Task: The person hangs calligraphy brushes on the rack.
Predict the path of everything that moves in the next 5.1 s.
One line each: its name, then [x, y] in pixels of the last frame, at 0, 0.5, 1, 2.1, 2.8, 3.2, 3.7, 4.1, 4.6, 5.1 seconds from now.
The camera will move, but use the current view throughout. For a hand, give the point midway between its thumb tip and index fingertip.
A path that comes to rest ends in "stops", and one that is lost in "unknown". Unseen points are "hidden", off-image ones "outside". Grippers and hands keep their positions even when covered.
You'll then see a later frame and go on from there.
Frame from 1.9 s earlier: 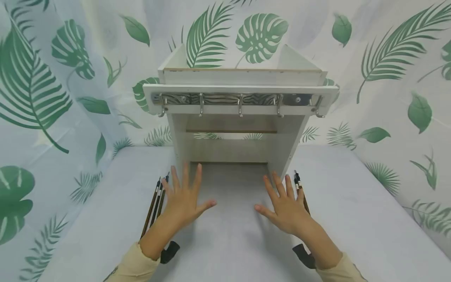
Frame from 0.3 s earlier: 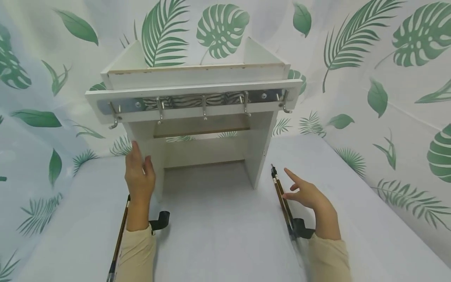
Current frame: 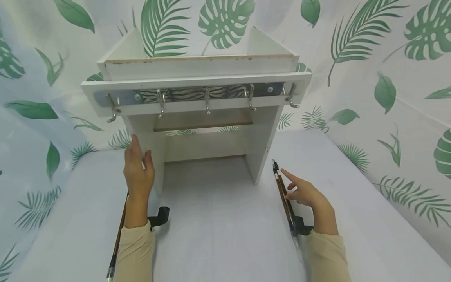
thick dark brown calligraphy brush: [288, 202] [288, 202] [289, 200] [301, 175] [307, 167] [302, 168] [303, 165] [303, 166] [298, 166] [297, 164]
right hand: [291, 184] [289, 185] [293, 185] [307, 167] [313, 165] [307, 168] [308, 169] [308, 168] [305, 170] [304, 169]

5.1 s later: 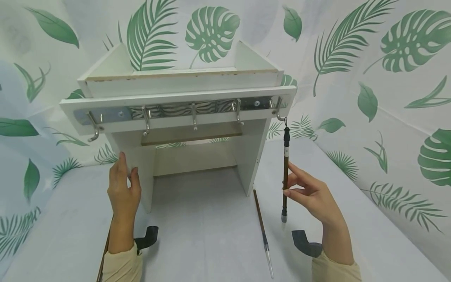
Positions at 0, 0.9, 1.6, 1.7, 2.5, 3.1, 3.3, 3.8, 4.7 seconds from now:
thick dark brown calligraphy brush: [285, 177] [283, 176] [282, 176] [282, 176] [280, 175] [278, 176] [278, 175] [278, 174] [269, 168]
right hand: [293, 179] [291, 178] [290, 178] [290, 178] [288, 177] [287, 176] [285, 176] [285, 175] [270, 174]

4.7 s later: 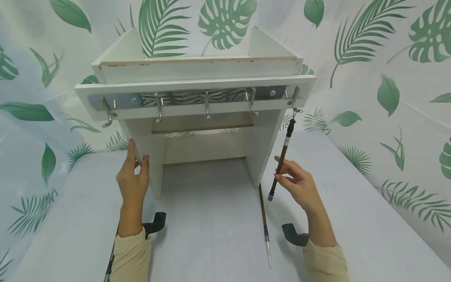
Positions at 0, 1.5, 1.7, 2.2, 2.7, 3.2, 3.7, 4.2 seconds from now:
slim reddish-brown calligraphy brush: [264, 213] [264, 213] [264, 213] [266, 213] [270, 218] [268, 217] [269, 224] [257, 224]
right hand: [282, 167] [266, 194] [266, 195] [269, 195] [275, 199] [275, 202] [279, 214] [268, 211]

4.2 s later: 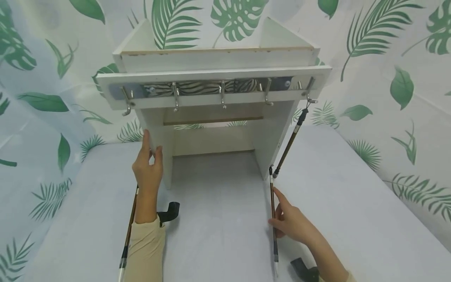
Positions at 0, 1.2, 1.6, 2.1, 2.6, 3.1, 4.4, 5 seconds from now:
slim reddish-brown calligraphy brush: [273, 214] [278, 177] [274, 175] [274, 175] [273, 174] [270, 173] [269, 172] [265, 167]
right hand: [278, 204] [285, 175] [281, 174] [280, 174] [279, 172] [275, 172] [273, 170] [270, 166]

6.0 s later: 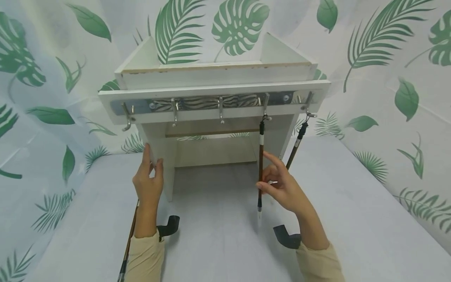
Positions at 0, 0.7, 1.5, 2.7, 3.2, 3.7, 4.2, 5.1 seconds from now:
slim reddish-brown calligraphy brush: [261, 168] [261, 163] [261, 164] [254, 159] stops
left hand: [162, 152] [162, 153] [163, 153] [164, 153] [162, 159] [141, 178] [145, 204] [156, 210]
right hand: [267, 170] [267, 167] [265, 171] [293, 151] [288, 147] [285, 146] stops

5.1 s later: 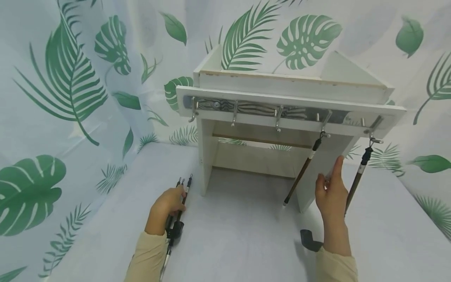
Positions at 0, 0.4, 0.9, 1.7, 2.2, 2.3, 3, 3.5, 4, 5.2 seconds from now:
brown calligraphy brush with black ends: [180, 211] [181, 209] [175, 190] [177, 180] [177, 175] [178, 175] [183, 177] [185, 177] [186, 177] [189, 176]
left hand: [194, 202] [194, 201] [184, 181] [188, 167] [186, 162] [186, 162] [191, 169] [193, 170] [194, 169] [197, 166]

